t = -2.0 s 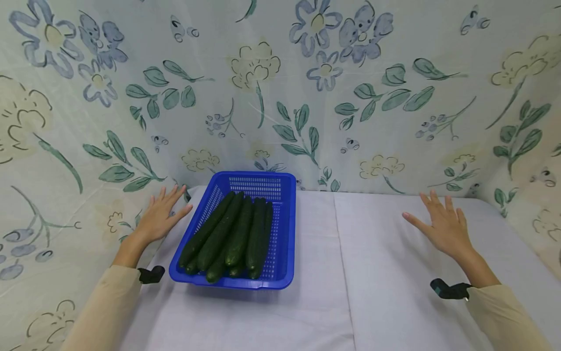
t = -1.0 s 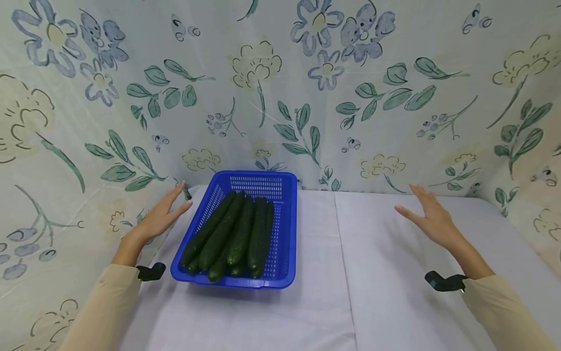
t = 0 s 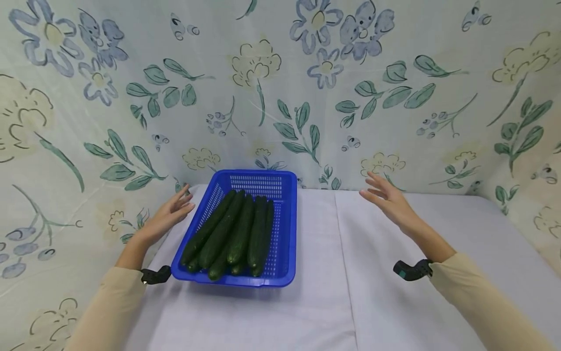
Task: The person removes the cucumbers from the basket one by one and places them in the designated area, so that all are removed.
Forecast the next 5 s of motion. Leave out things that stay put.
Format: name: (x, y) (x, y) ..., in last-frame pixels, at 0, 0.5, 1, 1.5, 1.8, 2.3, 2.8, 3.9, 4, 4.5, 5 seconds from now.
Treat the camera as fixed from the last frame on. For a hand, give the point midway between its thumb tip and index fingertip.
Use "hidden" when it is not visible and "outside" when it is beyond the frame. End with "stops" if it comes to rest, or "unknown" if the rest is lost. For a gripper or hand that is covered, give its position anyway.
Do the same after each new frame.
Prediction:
left hand: (193, 195) (199, 198) (205, 202) stops
right hand: (370, 181) (346, 178) (320, 180) (296, 184) (281, 191) (264, 206) (260, 214) (260, 218) (260, 218) (261, 216) (265, 209)

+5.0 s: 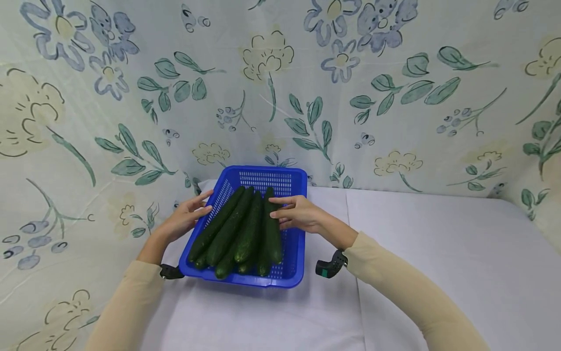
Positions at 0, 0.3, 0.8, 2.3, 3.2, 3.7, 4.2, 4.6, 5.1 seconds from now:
slender dark green cucumber: (273, 226) (277, 222) (291, 215) (329, 235) (329, 241) stops
right hand: (275, 208) (281, 203) (297, 196) (335, 221) (332, 228) (328, 229) (330, 225) (335, 208) (323, 188)

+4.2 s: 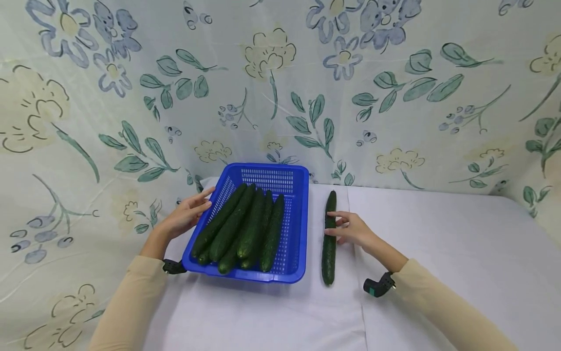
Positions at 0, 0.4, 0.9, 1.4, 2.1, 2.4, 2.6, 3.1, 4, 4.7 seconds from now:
right hand: (332, 223) (337, 206) (325, 186) (298, 186) (276, 202) (275, 207) (276, 209) (276, 214) (272, 223) (274, 214)

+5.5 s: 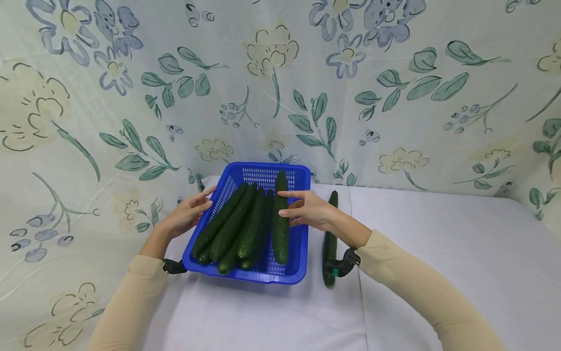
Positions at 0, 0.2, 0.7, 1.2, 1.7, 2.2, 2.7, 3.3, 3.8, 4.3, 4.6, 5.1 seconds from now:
long bumpy dark green cucumber: (280, 217) (286, 214) (300, 209) (321, 210) (337, 215) (347, 224) (352, 231) (353, 235) stops
right hand: (284, 203) (289, 200) (305, 195) (326, 197) (341, 204) (353, 213) (358, 220) (358, 225) (356, 226) (352, 226) stops

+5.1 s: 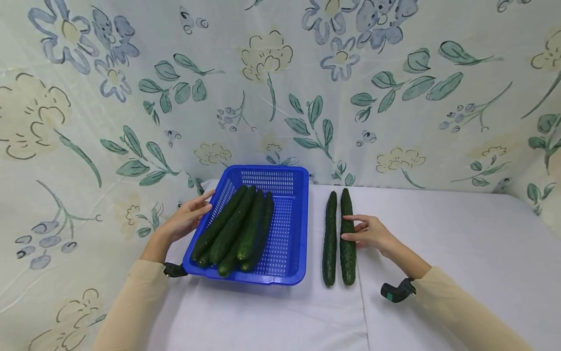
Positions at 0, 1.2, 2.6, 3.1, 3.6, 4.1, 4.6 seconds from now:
right hand: (348, 228) (326, 187) (264, 195) (257, 205) (254, 210) (255, 211) (259, 207)

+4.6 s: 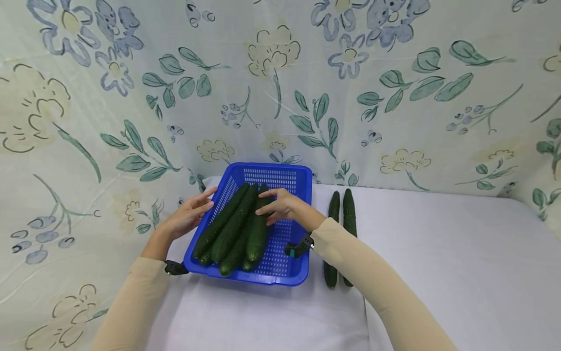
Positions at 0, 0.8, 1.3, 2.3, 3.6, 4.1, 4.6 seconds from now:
thick green cucumber: (259, 222) (275, 208) (295, 205) (338, 211) (372, 231) (373, 238) (372, 238)
right hand: (262, 205) (279, 187) (298, 181) (341, 187) (376, 209) (376, 216) (373, 217)

